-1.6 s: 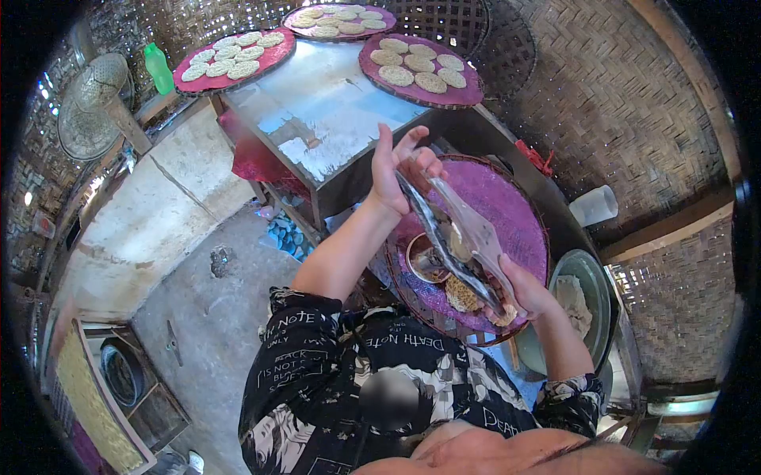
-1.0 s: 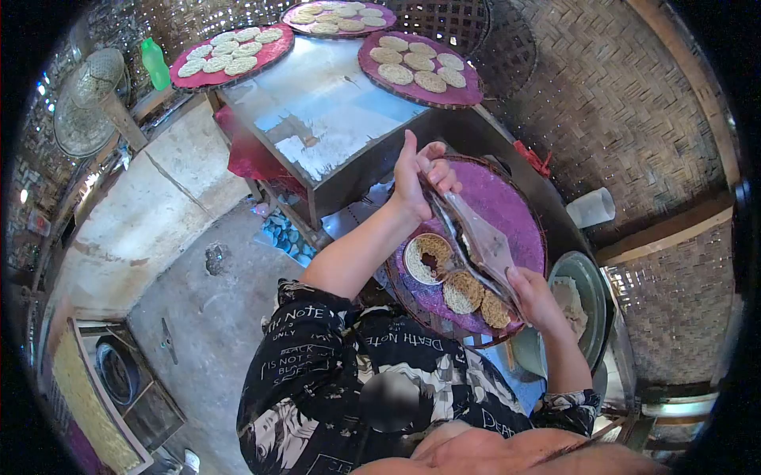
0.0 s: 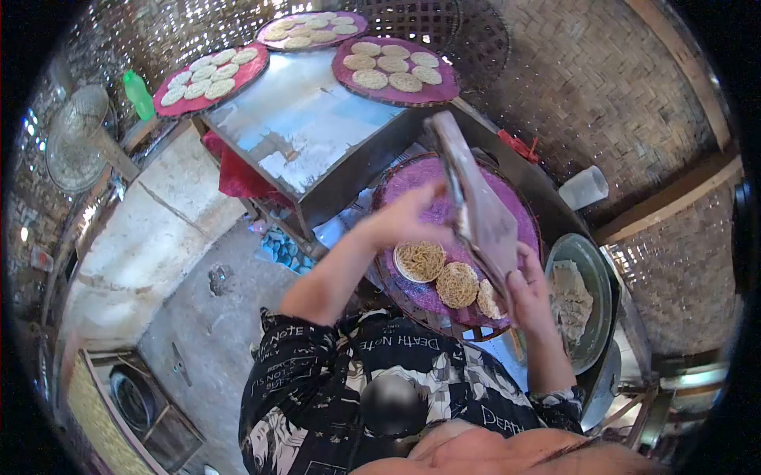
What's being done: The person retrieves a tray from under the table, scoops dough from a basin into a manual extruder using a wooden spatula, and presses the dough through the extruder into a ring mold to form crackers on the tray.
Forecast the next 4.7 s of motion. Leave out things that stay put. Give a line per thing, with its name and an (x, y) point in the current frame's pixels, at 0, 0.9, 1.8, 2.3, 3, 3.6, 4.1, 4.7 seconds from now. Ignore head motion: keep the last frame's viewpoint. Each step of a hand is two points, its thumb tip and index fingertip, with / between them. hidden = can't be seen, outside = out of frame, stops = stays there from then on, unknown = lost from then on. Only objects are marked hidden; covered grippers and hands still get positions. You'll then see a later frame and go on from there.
extruder barrel with dark wooden handles: (464, 226) (333, 245) (334, 246) (329, 250) (393, 270) (592, 332) (624, 330) (609, 332)
wooden plunger with white piston: (487, 216) (302, 242) (304, 244) (301, 246) (371, 262) (643, 352) (660, 339) (602, 331)
white ring mold: (419, 258) (419, 258) (422, 256) (519, 260) (519, 268) stops
wooden spatula: hidden (566, 341) (566, 341) (566, 341) (566, 341) (566, 341) (566, 341) (580, 330)
left hand: (437, 213)/(456, 180) (342, 220)/(327, 195) (354, 233)/(331, 227) (362, 241)/(344, 235) (431, 238)/(416, 242) (596, 321)/(599, 305) (630, 332)/(632, 321) (604, 339)/(604, 314)
right hand: (505, 272)/(500, 249) (426, 297)/(452, 249) (456, 248)/(460, 249) (542, 267)/(544, 270) (561, 264)/(566, 254) (633, 341)/(668, 326) (672, 352)/(676, 352) (580, 342)/(581, 334)

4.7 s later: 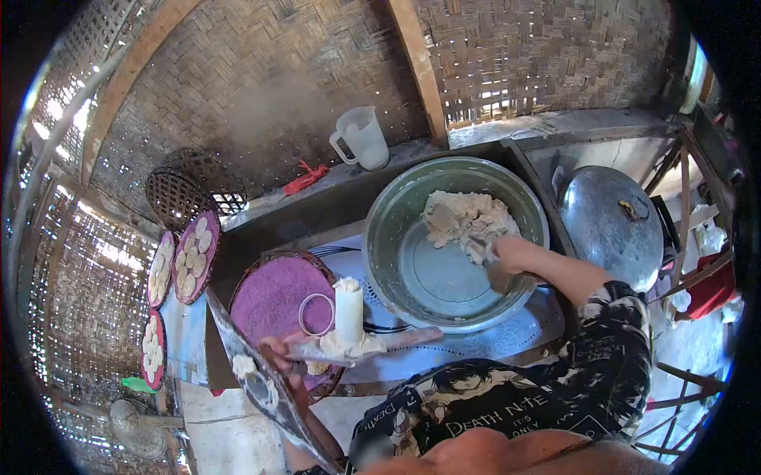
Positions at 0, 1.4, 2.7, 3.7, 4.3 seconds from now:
extruder barrel with dark wooden handles: (262, 386) (264, 424) (360, 334) (348, 328) (348, 323)
wooden plunger with white piston: (350, 340) (341, 377) (374, 379) (372, 369) (377, 362)
wooden spatula: (490, 252) (476, 249) (399, 307) (364, 310) (345, 325)
left hand: (303, 377)/(278, 358) (294, 400)/(276, 392) (364, 334)/(350, 311) (356, 326)/(340, 308) (342, 317)/(334, 300)
right hand: (501, 263)/(497, 252) (469, 248)/(465, 251) (387, 344)/(365, 335) (382, 318)/(376, 320) (378, 309)/(365, 314)

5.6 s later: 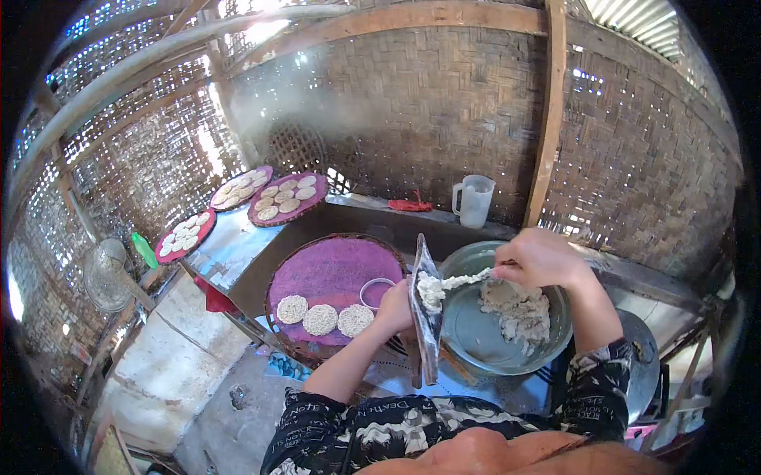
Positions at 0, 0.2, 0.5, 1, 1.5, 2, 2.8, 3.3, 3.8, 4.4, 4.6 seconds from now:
extruder barrel with dark wooden handles: (426, 302) (432, 305) (413, 303) (403, 285) (405, 281) (408, 281) (370, 279) (362, 275) (339, 264) (413, 320) (391, 314)
wooden plunger with white piston: (413, 347) (417, 352) (420, 344) (424, 328) (430, 330) (432, 328) (397, 356) (395, 353) (415, 308) (447, 269) (424, 273)
wooden spatula: (493, 273) (487, 276) (494, 274) (469, 290) (461, 292) (471, 280) (434, 321) (446, 358) (455, 348) (457, 332) (461, 320)
left hand: (431, 301)/(425, 286) (436, 302)/(428, 290) (418, 294)/(419, 286) (409, 275)/(416, 268) (416, 279)/(419, 272) (411, 270)/(421, 264) (362, 296)/(372, 300) (353, 296)/(363, 296) (361, 277)/(360, 269) (414, 297)/(421, 278) (386, 283)/(391, 278)
right hand: (498, 275)/(511, 270) (473, 286)/(488, 279) (480, 288)/(484, 284) (479, 296)/(481, 291) (471, 299)/(477, 291) (483, 295)/(488, 289) (441, 325)/(445, 315) (457, 362)/(463, 353) (473, 357)/(474, 353) (474, 345)/(474, 342) (485, 334)/(485, 329)

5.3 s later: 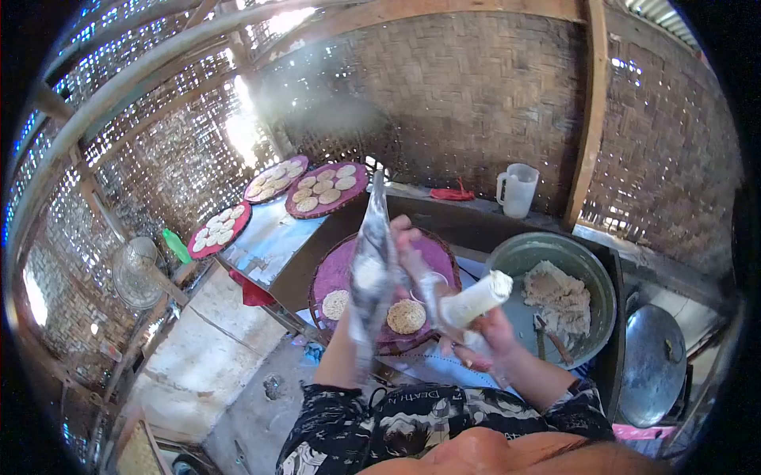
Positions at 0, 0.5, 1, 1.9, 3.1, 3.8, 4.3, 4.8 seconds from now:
extruder barrel with dark wooden handles: (371, 273) (396, 283) (397, 276) (404, 260) (431, 267) (423, 273) (365, 270) (315, 312)
wooden plunger with white piston: (452, 311) (453, 265) (415, 260) (432, 230) (438, 250) (435, 259) (374, 257) (290, 314)
white ring mold: (428, 287) (428, 287) (428, 287) (428, 287) (428, 287) (428, 287) (430, 290) (439, 299)
left hand: (397, 264)/(392, 233) (406, 302)/(407, 281) (408, 292)/(408, 273) (362, 200)/(387, 170) (377, 211)/(396, 214) (374, 220)/(397, 220) (380, 262)/(379, 255) (314, 320)/(309, 316)
right hand: (497, 290)/(445, 306) (446, 271)/(459, 235) (416, 305)/(417, 250) (473, 250)/(443, 289) (455, 255)/(463, 270) (452, 271)/(459, 281) (434, 268)/(438, 265) (443, 277)/(451, 278)

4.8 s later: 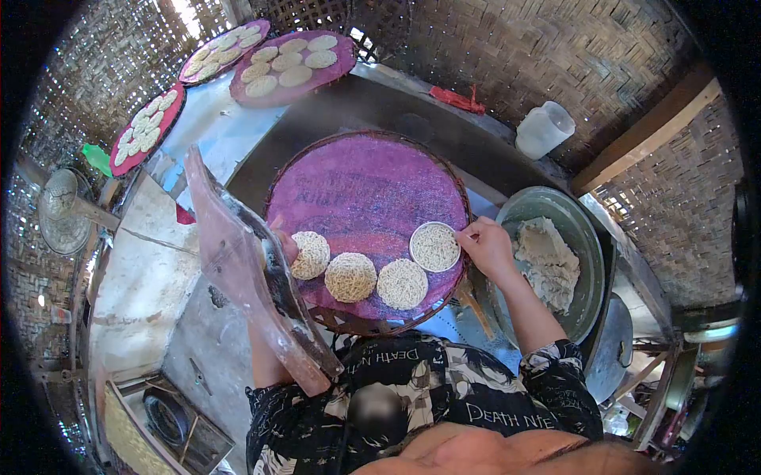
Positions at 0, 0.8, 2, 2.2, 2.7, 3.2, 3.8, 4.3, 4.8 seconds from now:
extruder barrel with dark wooden handles: (271, 264) (284, 269) (306, 268) (304, 232) (389, 226) (383, 233) (396, 222) (409, 198) (447, 242)
wooden plunger with white piston: (238, 271) (252, 267) (277, 257) (340, 223) (414, 205) (398, 214) (414, 207) (431, 191) (473, 233)
white ring mold: (435, 247) (393, 227) (384, 236) stops
left hand: (272, 277)/(264, 269) (277, 248)/(268, 238) (317, 257)/(307, 237) (333, 237)/(318, 213) (289, 117)/(334, 108) (282, 137)/(321, 133) (302, 132)/(337, 141) (383, 175)/(403, 185) (462, 249)/(449, 231)
right hand: (459, 237)/(466, 239) (420, 212)/(427, 212) (405, 222)/(412, 216) (402, 230)/(384, 247) (457, 216)/(437, 256) (434, 226)/(435, 261) (451, 226)/(459, 248) (465, 225)/(462, 248) (498, 270)/(482, 274)

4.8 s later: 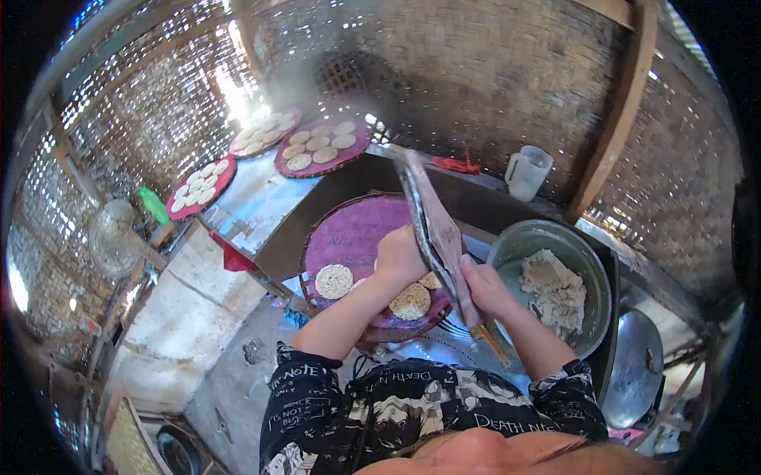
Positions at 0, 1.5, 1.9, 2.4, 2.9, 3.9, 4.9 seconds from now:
extruder barrel with dark wooden handles: (426, 243) (368, 265) (366, 261) (356, 264) (358, 258) (368, 257) (525, 257)
wooden plunger with white piston: (444, 235) (425, 227) (425, 232) (421, 239) (425, 240) (452, 269) (501, 299)
wooden spatula: (535, 328) (535, 328) (535, 328) (539, 319) (570, 307) (541, 311) (596, 235)
left hand: (437, 247)/(428, 237) (365, 238)/(379, 231) (365, 237)/(380, 227) (351, 242)/(364, 231) (359, 242)/(368, 234) (403, 256)/(392, 237) (530, 257)/(526, 246)
right hand: (464, 256)/(459, 269) (684, 366)/(685, 276) (651, 370)/(647, 289) (548, 319)/(558, 300) (577, 306)/(576, 304) (544, 303)/(547, 308) (603, 250)/(603, 241)

